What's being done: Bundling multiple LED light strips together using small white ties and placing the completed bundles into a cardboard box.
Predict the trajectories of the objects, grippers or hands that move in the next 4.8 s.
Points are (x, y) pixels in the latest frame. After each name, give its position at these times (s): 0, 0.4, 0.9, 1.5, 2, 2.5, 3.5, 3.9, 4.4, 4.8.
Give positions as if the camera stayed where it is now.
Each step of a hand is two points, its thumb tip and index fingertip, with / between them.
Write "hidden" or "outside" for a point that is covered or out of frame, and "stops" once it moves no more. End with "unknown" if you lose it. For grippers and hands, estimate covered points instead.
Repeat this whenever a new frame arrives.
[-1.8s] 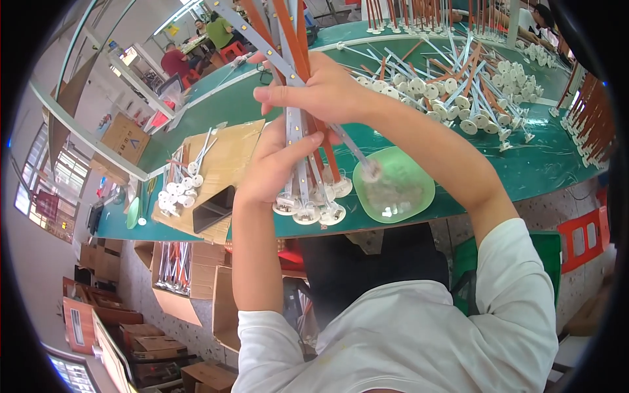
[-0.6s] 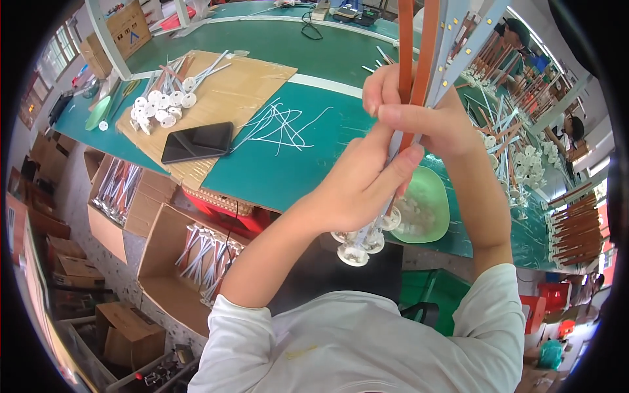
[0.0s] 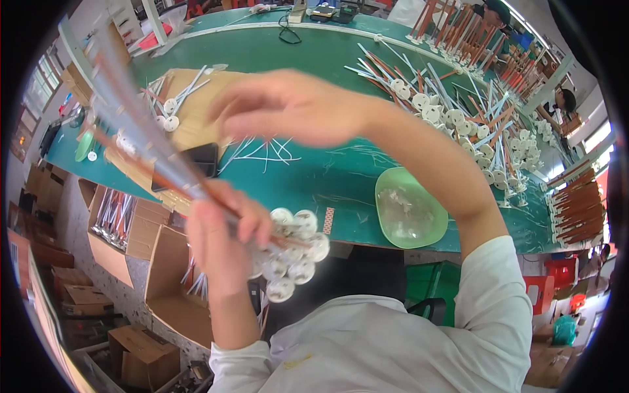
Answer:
bundle of LED strips with white round bases: (201, 192) (195, 221) (231, 229) (461, 82) (486, 65) (474, 73) (468, 49) (461, 46) (460, 56) (463, 55)
small white twist tie: (297, 134) (298, 131) (359, 118) (448, 41) (483, 40) (477, 72) (479, 54) (485, 49) (465, 61) (471, 59)
left hand: (198, 201)/(238, 201) (193, 229)/(227, 230) (226, 228)/(250, 192) (470, 68)/(472, 60) (489, 57)/(495, 70) (475, 89)/(483, 65) (469, 36)/(476, 48) (464, 32)/(472, 48) (467, 47)/(467, 56) (471, 48)/(474, 53)
right hand: (245, 134)/(230, 122) (316, 127)/(311, 121) (389, 125)/(386, 125) (489, 93)/(487, 80) (521, 76)/(529, 62) (489, 105)/(486, 79) (488, 59)/(483, 51) (489, 60)/(502, 50) (469, 80)/(479, 74) (471, 68)/(476, 75)

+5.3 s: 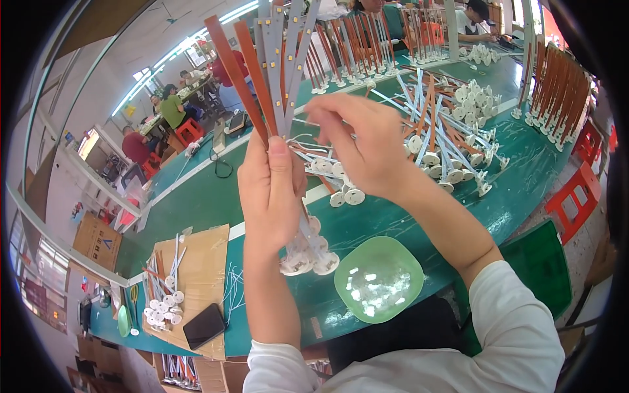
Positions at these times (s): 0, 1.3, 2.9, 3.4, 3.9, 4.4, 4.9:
bundle of LED strips with white round bases: (280, 142) (281, 147) (289, 174) (279, 181) (269, 189) (259, 197) outside
small white twist tie: (292, 139) (290, 143) (302, 166) (295, 164) (290, 162) (284, 161) outside
left hand: (276, 137)/(294, 123) (282, 142)/(292, 148) (276, 145)/(295, 160) unknown
right hand: (315, 115)/(310, 119) (318, 146)/(308, 137) (317, 162)/(314, 148) unknown

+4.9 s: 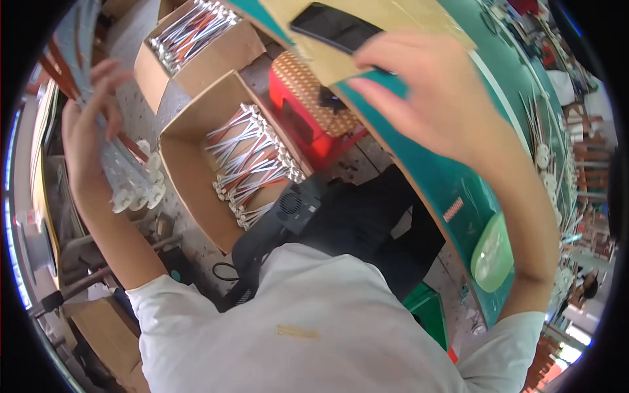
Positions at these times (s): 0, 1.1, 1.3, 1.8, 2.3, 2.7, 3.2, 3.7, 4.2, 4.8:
bundle of LED strips with white round bases: (90, 108) (245, 158) (243, 165) (241, 158) (241, 160) (247, 163) (246, 164) (241, 155) stops
small white twist tie: (85, 97) hidden hidden (245, 161) (246, 163) (250, 166) (249, 168) (244, 159) stops
left hand: (113, 66)/(127, 53) (246, 161)/(245, 159) (246, 168)/(246, 164) (230, 174)/(229, 167) (228, 172)/(227, 166) (234, 179)/(232, 170) (246, 177)/(241, 168) (223, 174)/(219, 169) (246, 191)/(245, 186) (241, 183)/(238, 175)
right hand: (379, 84)/(383, 65) (345, 120)/(350, 115) (385, 131)/(396, 134) (284, 269)/(290, 269) (297, 290)/(303, 290) (361, 219)/(374, 222) (412, 142)/(431, 149) (416, 140)/(435, 143) (402, 133)/(414, 128) (442, 167)/(434, 148)

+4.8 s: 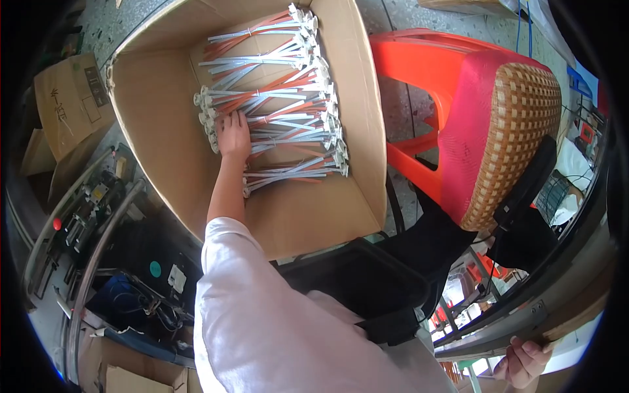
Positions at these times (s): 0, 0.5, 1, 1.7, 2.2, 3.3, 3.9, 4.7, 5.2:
left hand: (242, 126)/(239, 112) (162, 99)/(158, 92) unknown
right hand: (502, 363)/(510, 355) (516, 324)/(521, 332) (499, 385)/(502, 386) (464, 382)/(466, 385) (520, 368)/(522, 366) unknown

